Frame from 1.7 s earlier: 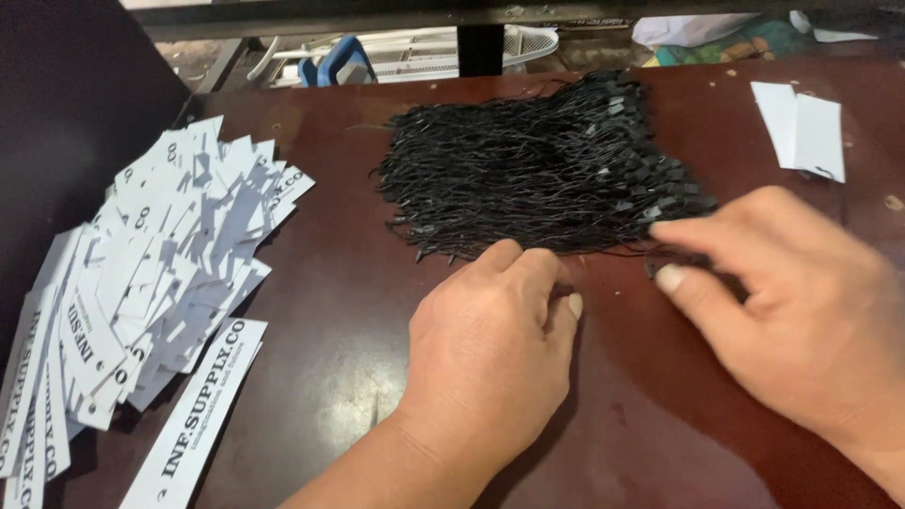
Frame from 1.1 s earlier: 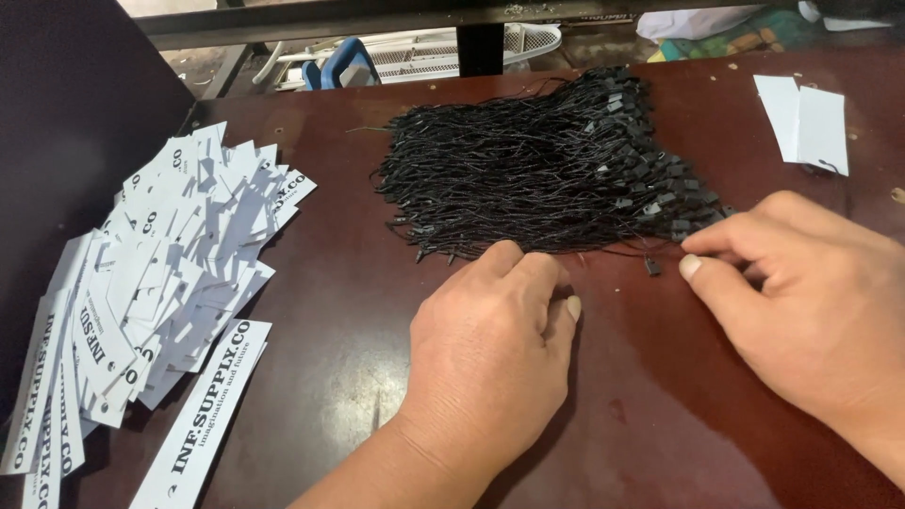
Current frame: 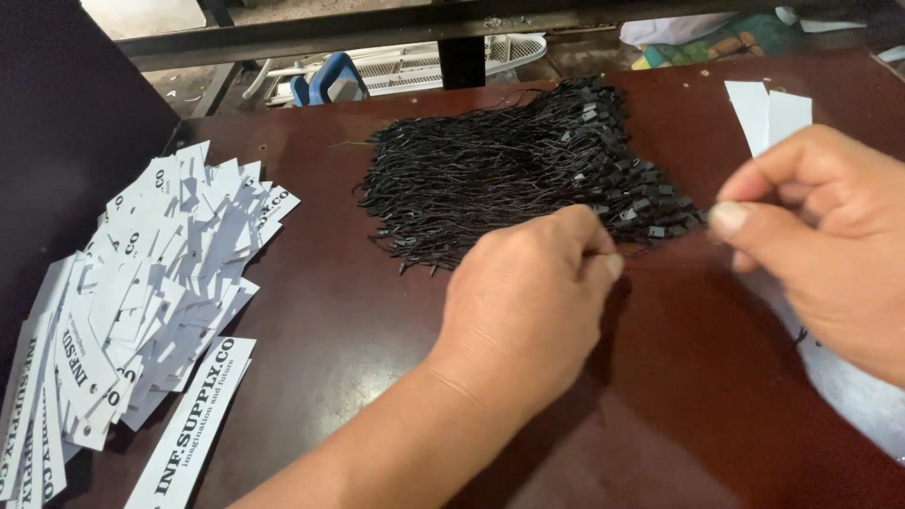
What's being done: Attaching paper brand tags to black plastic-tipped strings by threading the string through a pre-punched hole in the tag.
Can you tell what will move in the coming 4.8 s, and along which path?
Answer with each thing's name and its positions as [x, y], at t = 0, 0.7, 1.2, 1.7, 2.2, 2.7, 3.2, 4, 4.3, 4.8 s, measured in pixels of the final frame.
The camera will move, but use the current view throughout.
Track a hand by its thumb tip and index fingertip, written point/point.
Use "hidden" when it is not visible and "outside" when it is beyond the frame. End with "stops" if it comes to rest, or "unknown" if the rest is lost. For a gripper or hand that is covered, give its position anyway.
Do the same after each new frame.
white paper brand tag: [192, 424] [192, 424] [192, 424] [192, 424] [192, 424] [192, 424] [192, 424] [192, 424] [192, 424] [279, 342]
black plastic-tipped string: [665, 238] [716, 214] [629, 250] [525, 291] [507, 274] [524, 269] [525, 280] [521, 281] [535, 272] [531, 283]
left hand: [604, 263]/[602, 277] [564, 243]/[569, 261] [449, 253]/[474, 261] [494, 282]/[503, 212] [412, 273]/[416, 213] [177, 247]/[146, 261] [130, 254]/[119, 254] [176, 213]/[161, 209] [173, 419]/[145, 436] [252, 374]/[235, 402]
right hand: [716, 214]/[728, 207] [818, 176]/[815, 167] [759, 231]/[742, 221] [533, 311]/[512, 292] [521, 283]/[519, 301] [538, 277]/[535, 294] [540, 288]/[537, 303] [533, 290]/[530, 302] [551, 280]/[545, 289] [543, 293]/[542, 301]

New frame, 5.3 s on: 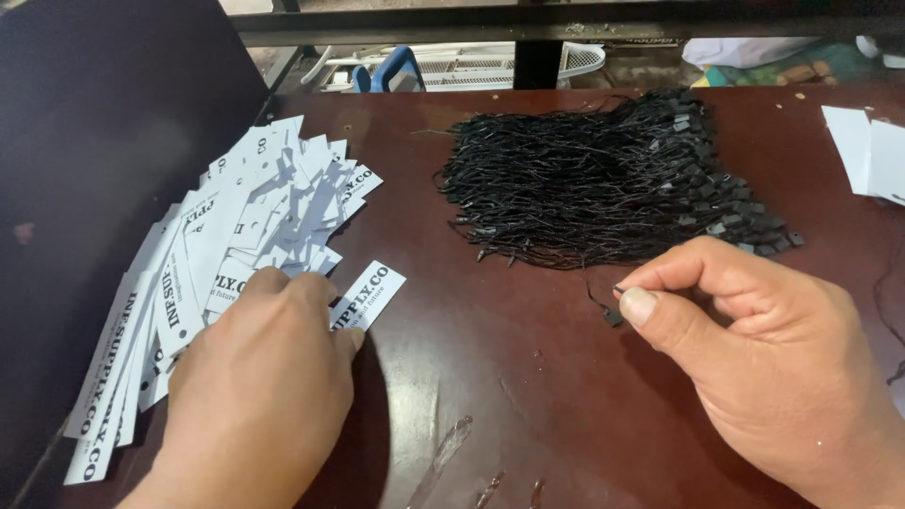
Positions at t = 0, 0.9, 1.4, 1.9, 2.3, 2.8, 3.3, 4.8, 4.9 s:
white paper brand tag: [359, 304] [314, 263] [499, 295] [565, 274] [585, 288] [690, 365] [839, 305] outside outside
black plastic-tipped string: [618, 290] [615, 297] [615, 304] [634, 292] [650, 271] [663, 266] [667, 289] [868, 162] [865, 161]
left hand: [351, 338]/[314, 337] [301, 241]/[282, 278] [477, 281]/[464, 279] [551, 295]/[530, 288] [575, 295]/[610, 261] [636, 285]/[679, 295] [661, 279]/[654, 297] [723, 258]/[698, 271] [743, 256]/[722, 264]
right hand: [630, 300]/[625, 310] [628, 306]/[619, 316] [630, 314]/[626, 322] [646, 293]/[640, 308] [653, 276]/[649, 298] [658, 279]/[659, 295] [660, 294]/[660, 324] outside outside

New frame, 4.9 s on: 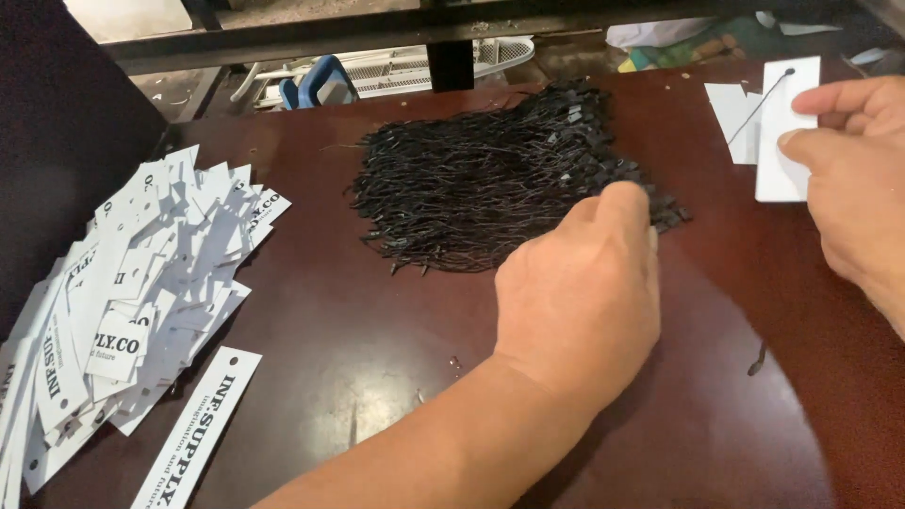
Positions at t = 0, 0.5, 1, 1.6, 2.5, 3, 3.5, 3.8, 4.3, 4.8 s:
white paper brand tag: [785, 130] [792, 119] [795, 117] [778, 61] [700, 118] stops
black plastic-tipped string: [738, 133] [746, 142] [761, 169] [754, 162] [755, 217] stops
left hand: [637, 236]/[621, 246] [685, 285]/[696, 266] [701, 282]/[711, 267] [697, 307]/[719, 276] [722, 297]/[704, 306] [272, 237]/[267, 221] [141, 270]/[121, 266] [191, 246]/[149, 231] [495, 295]/[488, 308] [461, 289]/[475, 279]
right hand: [789, 139]/[808, 98] [826, 120]/[823, 85] [811, 99]/[795, 102] [789, 66]/[794, 52] [840, 139]/[825, 98] [787, 175]/[772, 137] [736, 196]/[710, 166] [637, 219]/[617, 193] [619, 237]/[596, 225] [535, 335]/[508, 306]

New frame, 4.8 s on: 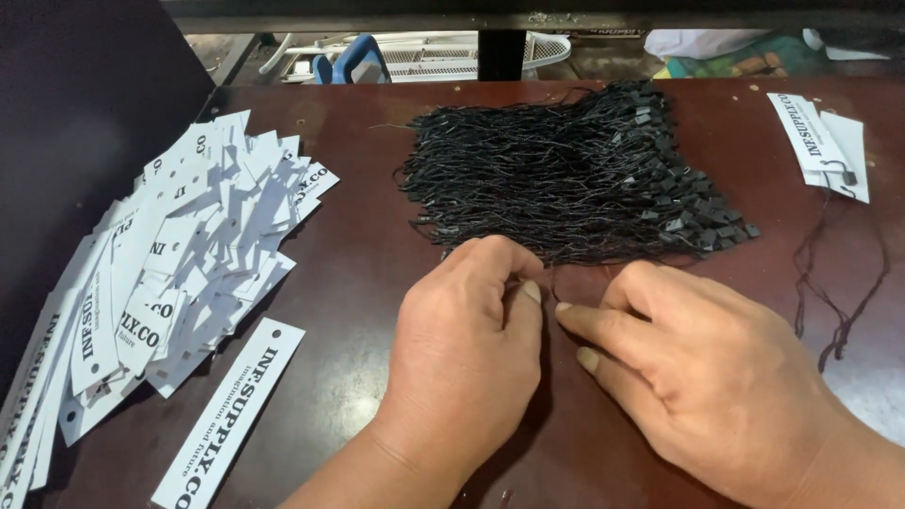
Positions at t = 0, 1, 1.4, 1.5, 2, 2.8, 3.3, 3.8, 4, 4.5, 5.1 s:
white paper brand tag: [229, 416] [229, 416] [229, 416] [229, 416] [229, 416] [229, 416] [229, 416] [301, 305] [317, 293] [291, 364] [314, 372]
black plastic-tipped string: [554, 287] [679, 258] [599, 259] [593, 268] [503, 277] [439, 299] stops
left hand: [516, 290]/[531, 280] [539, 284]/[541, 290] [435, 241]/[444, 250] [442, 244]/[444, 257] [464, 279]/[475, 243] [404, 289]/[421, 257] [187, 322]/[195, 325] [278, 322]/[262, 367] [309, 320]/[282, 332] [306, 336]/[301, 278] [342, 358]/[332, 276]
right hand: [590, 345]/[562, 312] [824, 248]/[817, 228] [756, 266]/[739, 253] [750, 266]/[724, 256] [539, 284]/[511, 244] [428, 308]/[430, 312] [443, 301]/[446, 310] stops

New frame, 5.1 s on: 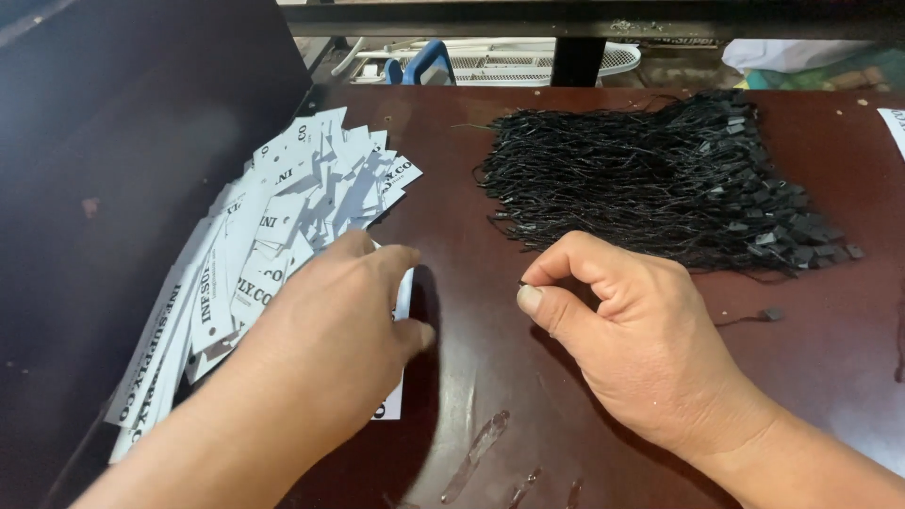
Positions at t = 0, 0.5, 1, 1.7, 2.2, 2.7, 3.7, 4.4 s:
white paper brand tag: [397, 346] [363, 421] [405, 375] [410, 318] [408, 314] [392, 294] [513, 348] [572, 343]
black plastic-tipped string: [522, 284] [521, 284] [521, 284] [523, 282] [521, 284] [521, 283] [547, 256] [596, 254]
left hand: [425, 336]/[417, 260] [423, 364]/[415, 299] [401, 264]/[415, 277] [450, 345]/[413, 244] [457, 373]/[410, 249] [410, 322]/[409, 233] [541, 287]/[557, 288] [583, 296]/[611, 270]
right hand: [527, 293]/[532, 305] [528, 294]/[532, 306] [527, 294]/[533, 306] [529, 292]/[534, 305] [527, 295]/[532, 307] [527, 296]/[532, 307] [552, 265]/[551, 281] [611, 266]/[603, 290]

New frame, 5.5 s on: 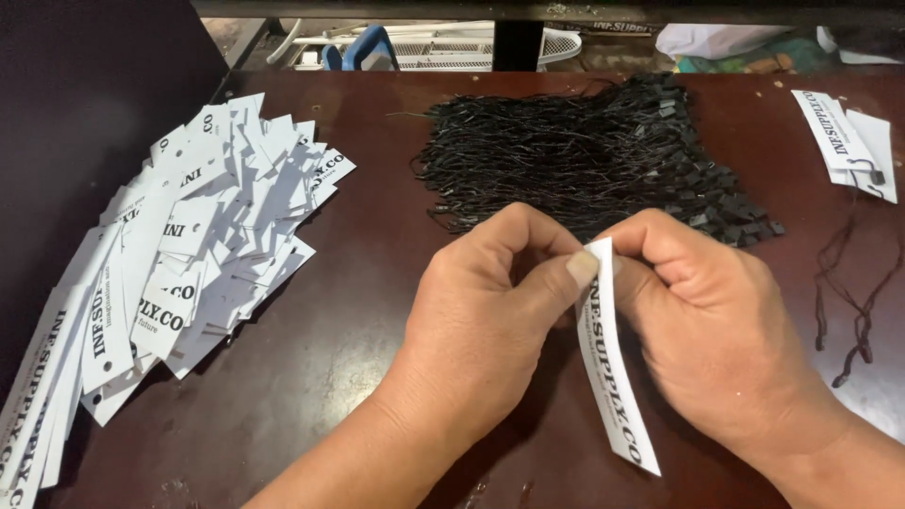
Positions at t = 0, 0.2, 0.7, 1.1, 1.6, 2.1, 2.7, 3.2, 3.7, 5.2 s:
white paper brand tag: [609, 356] [604, 372] [628, 323] [777, 259] [833, 251] [871, 183] [835, 107] [833, 139] [847, 133] [847, 133]
black plastic-tipped string: [597, 252] [584, 260] [571, 255] [647, 204] [683, 212] [823, 275] [876, 241] [860, 251] [869, 275] [869, 275]
left hand: [587, 261]/[577, 278] [575, 267]/[555, 286] [521, 229]/[518, 258] [475, 184]/[459, 209] [533, 228]/[520, 220] [746, 313]/[767, 297] [876, 402]/outside outside [723, 337]/[840, 308] [324, 287]/[321, 260]
right hand: [598, 264]/[584, 285] [593, 270]/[576, 294] [627, 259]/[608, 269] [782, 190]/[778, 201] [827, 189]/[835, 184] [892, 160]/[854, 184] [851, 135]/[824, 139] [862, 136]/[798, 111] outside [652, 280]/[633, 252]

